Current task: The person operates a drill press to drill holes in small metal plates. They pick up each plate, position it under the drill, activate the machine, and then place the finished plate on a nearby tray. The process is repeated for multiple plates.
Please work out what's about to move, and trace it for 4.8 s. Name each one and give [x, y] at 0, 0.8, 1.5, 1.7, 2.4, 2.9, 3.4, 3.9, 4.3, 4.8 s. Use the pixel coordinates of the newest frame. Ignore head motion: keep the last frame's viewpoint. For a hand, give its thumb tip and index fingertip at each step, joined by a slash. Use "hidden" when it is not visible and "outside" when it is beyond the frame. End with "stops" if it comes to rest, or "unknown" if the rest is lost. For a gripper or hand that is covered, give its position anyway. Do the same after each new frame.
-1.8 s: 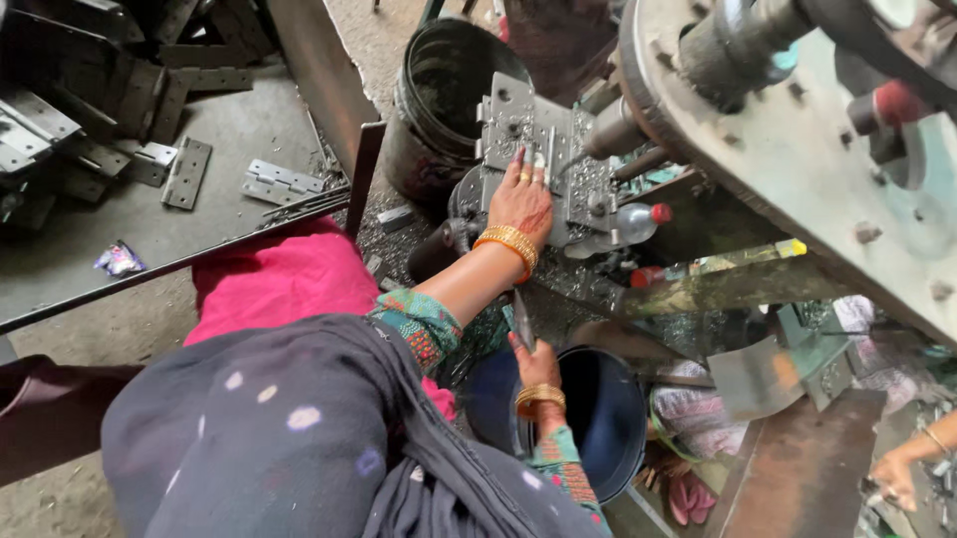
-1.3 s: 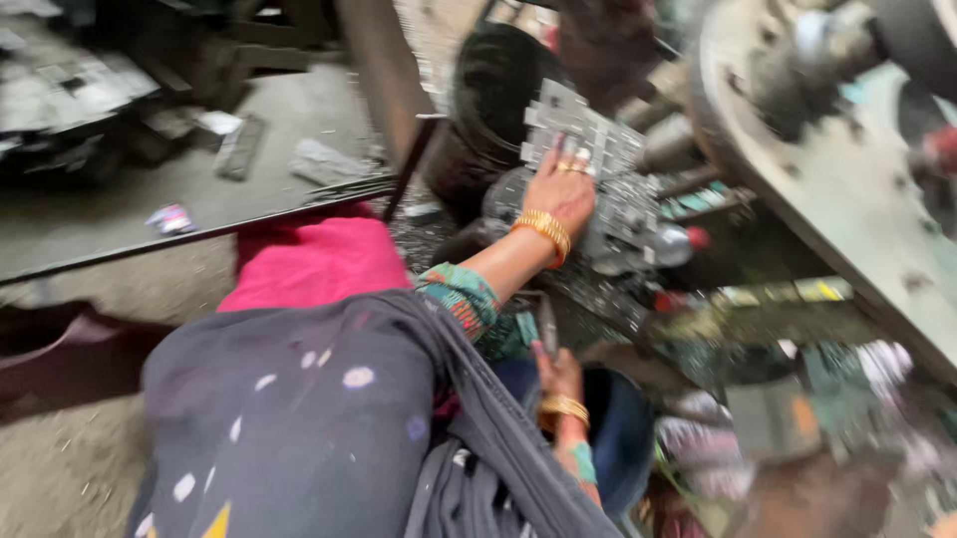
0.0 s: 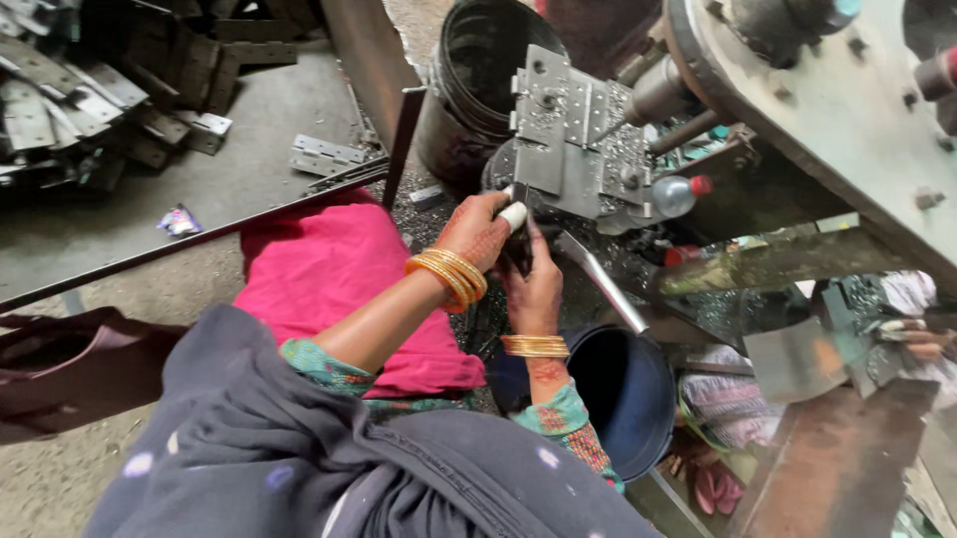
metal drill press lever: [601, 279] [601, 279] [607, 259] [614, 269] [577, 286] [574, 281] [557, 293] [620, 273] [621, 279] [600, 269]
small stack of steel hinges: [517, 227] [566, 236] [591, 135] [590, 163] [590, 130] [584, 133] [584, 121] [592, 215] [599, 180] [587, 172]
left hand: [514, 218]/[511, 198] [569, 216]/[565, 213] [580, 185]/[573, 175] [584, 232]/[571, 216] [588, 188]/[575, 179] [581, 173]/[568, 154] [581, 158]/[574, 138] [584, 226]/[590, 214] [595, 213]/[582, 209] [591, 206]/[572, 209]
right hand: [500, 248]/[523, 218] [592, 259]/[587, 238] [607, 288]/[619, 262] [591, 295]/[601, 272] [574, 316]/[573, 320] [564, 314]/[576, 327] [554, 317]/[566, 329] [632, 273]/[637, 274] [631, 271]/[636, 275] [595, 296]/[613, 284]

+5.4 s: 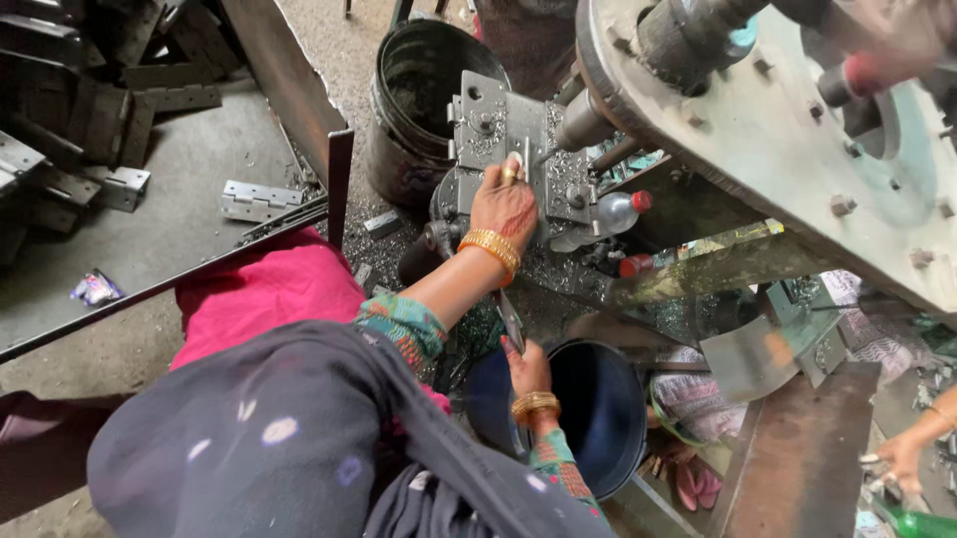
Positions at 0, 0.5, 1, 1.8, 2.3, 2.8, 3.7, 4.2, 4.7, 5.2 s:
metal drill press lever: [508, 318] [511, 315] [506, 319] [523, 289] [524, 286] [530, 297] [520, 302] [503, 320] [512, 306] [518, 310]
small stack of steel hinges: [526, 164] [525, 155] [511, 144] hidden hidden hidden hidden hidden hidden hidden
small stack of shiny steel hinges: [260, 202] [260, 202] [260, 202] [240, 216] [465, 198] [511, 170] [524, 165] [512, 146] [525, 125] [516, 142]
left hand: [520, 200]/[506, 206] [513, 194]/[505, 190] [486, 191]/[484, 175] [247, 227]/[220, 207] [459, 222]/[457, 216] [518, 222]/[501, 218] [519, 204]/[514, 183] [515, 184]/[503, 174] [516, 173]/[507, 155] [513, 172]/[508, 155]
right hand: [513, 331]/[526, 336] [507, 332]/[519, 345] [501, 340]/[520, 348] [562, 271]/[567, 277] [557, 271]/[568, 276] [529, 313]/[545, 309] [513, 329]/[529, 342] [509, 335]/[524, 348] [511, 329]/[527, 338] [514, 325]/[528, 343]

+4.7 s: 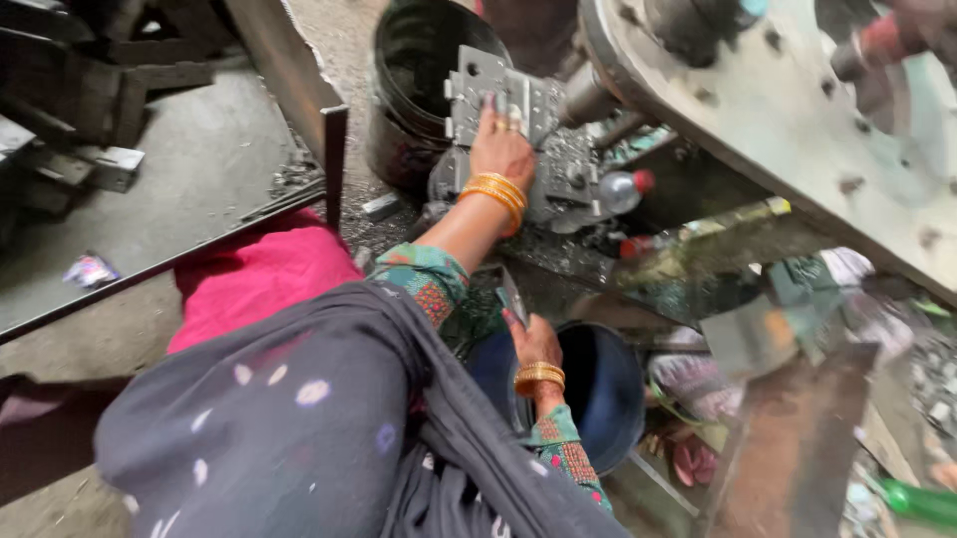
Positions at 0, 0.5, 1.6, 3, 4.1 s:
metal drill press lever: [511, 296] [518, 300] [552, 302] [502, 299] [515, 263]
small stack of shiny steel hinges: [526, 112] [518, 130] [534, 187] [510, 136] hidden
left hand: [517, 161]/[507, 143] [514, 160]/[508, 143] [533, 217]/[522, 220] [503, 170]/[482, 177] [348, 178]/[345, 170]
right hand: [510, 319]/[526, 328] [513, 315]/[528, 333] [588, 277]/[589, 277] [506, 323]/[519, 336] [542, 272]/[556, 278]

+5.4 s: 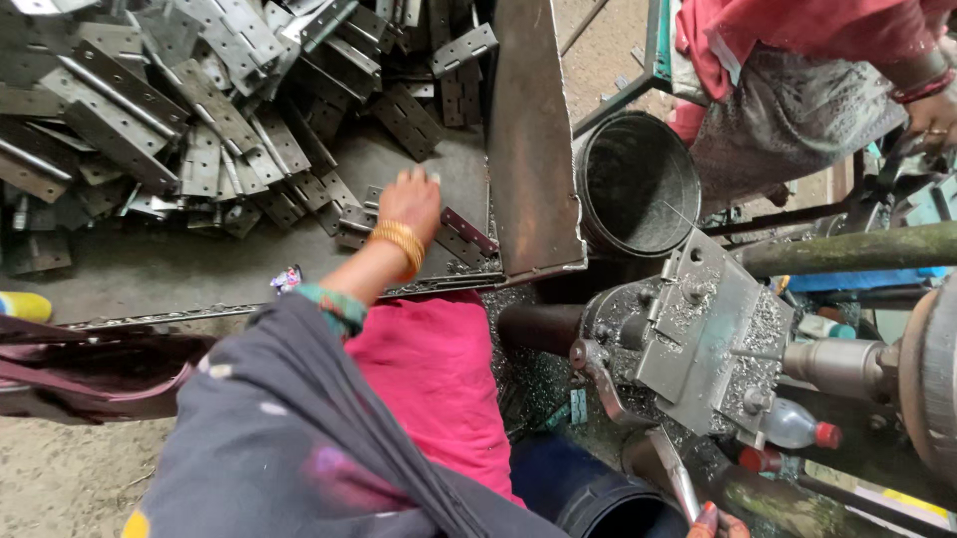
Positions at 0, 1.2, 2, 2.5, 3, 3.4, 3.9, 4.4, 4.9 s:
metal drill press lever: [673, 471] outside outside [675, 529] [679, 525] [675, 518] [695, 531] outside outside
small stack of grey steel hinges: [426, 221] [436, 233] [722, 360] [725, 351] [728, 333] [727, 315] [733, 307] [704, 356] [713, 351]
left hand: [425, 185]/[423, 173] [458, 252]/[448, 235] [697, 405]/[684, 386] [695, 398]/[680, 388] [693, 368]/[671, 365] [702, 353]/[690, 326] [700, 354]/[694, 328] [735, 400]/[721, 385] [701, 403]/[677, 394]
right hand: [714, 489]/[711, 508] [705, 507]/[715, 511] [677, 503]/[696, 502] [613, 472]/[613, 488] [615, 470]/[616, 487] [611, 470]/[609, 484] [625, 482]/[638, 483] [700, 495]/[701, 489] [676, 485]/[687, 481]

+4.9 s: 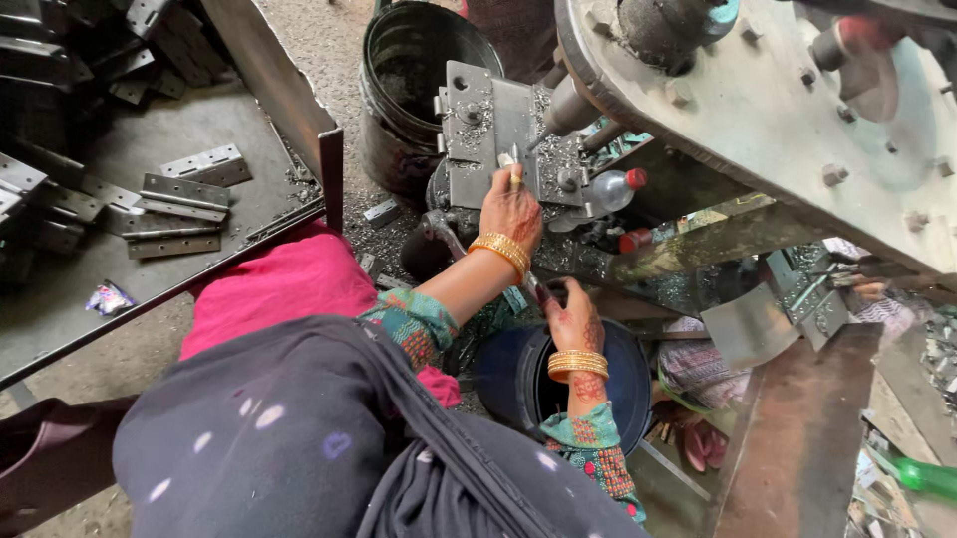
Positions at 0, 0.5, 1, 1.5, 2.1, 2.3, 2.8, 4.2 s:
metal drill press lever: [535, 288] [538, 288] [521, 291] [502, 308] [571, 267] stops
pink cloth: [281, 287] [281, 287] [281, 287] [281, 287] [281, 287] [281, 287] [281, 287] [362, 288]
small stack of grey steel hinges: [516, 167] [530, 149] [525, 128] [516, 122] hidden hidden hidden hidden
left hand: [530, 214]/[514, 219] [525, 184]/[513, 196] [520, 170]/[508, 173] [518, 164]/[510, 154] [328, 204]/[326, 172] [330, 192]/[322, 164] [314, 237]/[315, 225] [229, 294]/[244, 253]
right hand: [551, 289]/[563, 283] [531, 314]/[550, 324] [525, 314]/[542, 323] [513, 317]/[535, 332] [546, 439]/[540, 457] [532, 516]/[519, 519] [523, 524]/[505, 519] [527, 318]/[528, 308]

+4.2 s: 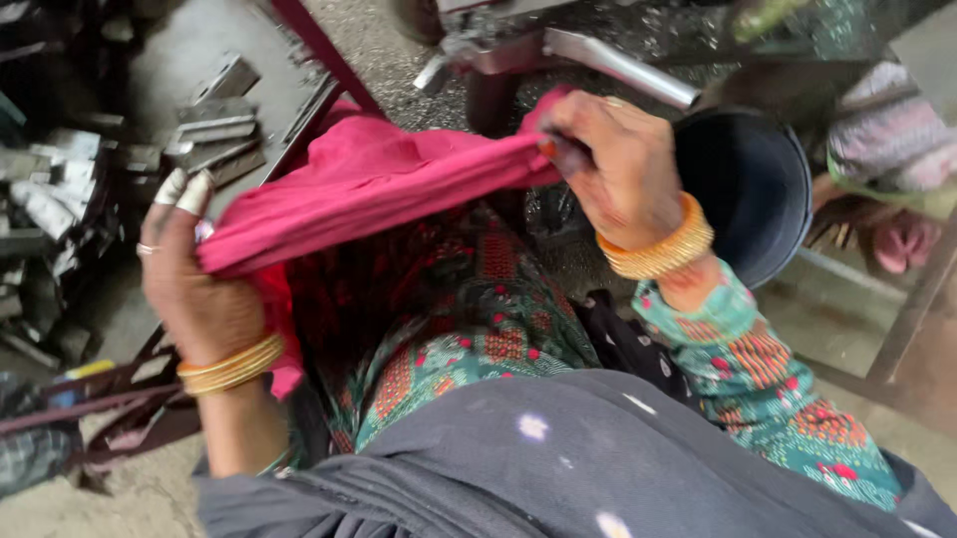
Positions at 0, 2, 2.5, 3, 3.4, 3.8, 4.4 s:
metal drill press lever: [621, 67] [621, 67] [621, 67] [621, 67] [614, 1] [582, 18] [566, 107]
pink cloth: [374, 182] [466, 179] [490, 210] [462, 198] [328, 223] stops
small stack of dark steel hinges: hidden hidden hidden hidden [199, 94] [188, 94] [217, 117]
right hand: [557, 146]/[554, 131] [495, 179]/[494, 166] [514, 205]/[515, 186] [540, 206]/[542, 191] [663, 73]/[679, 54] [639, 63]/[664, 59] [589, 147]/[611, 142]

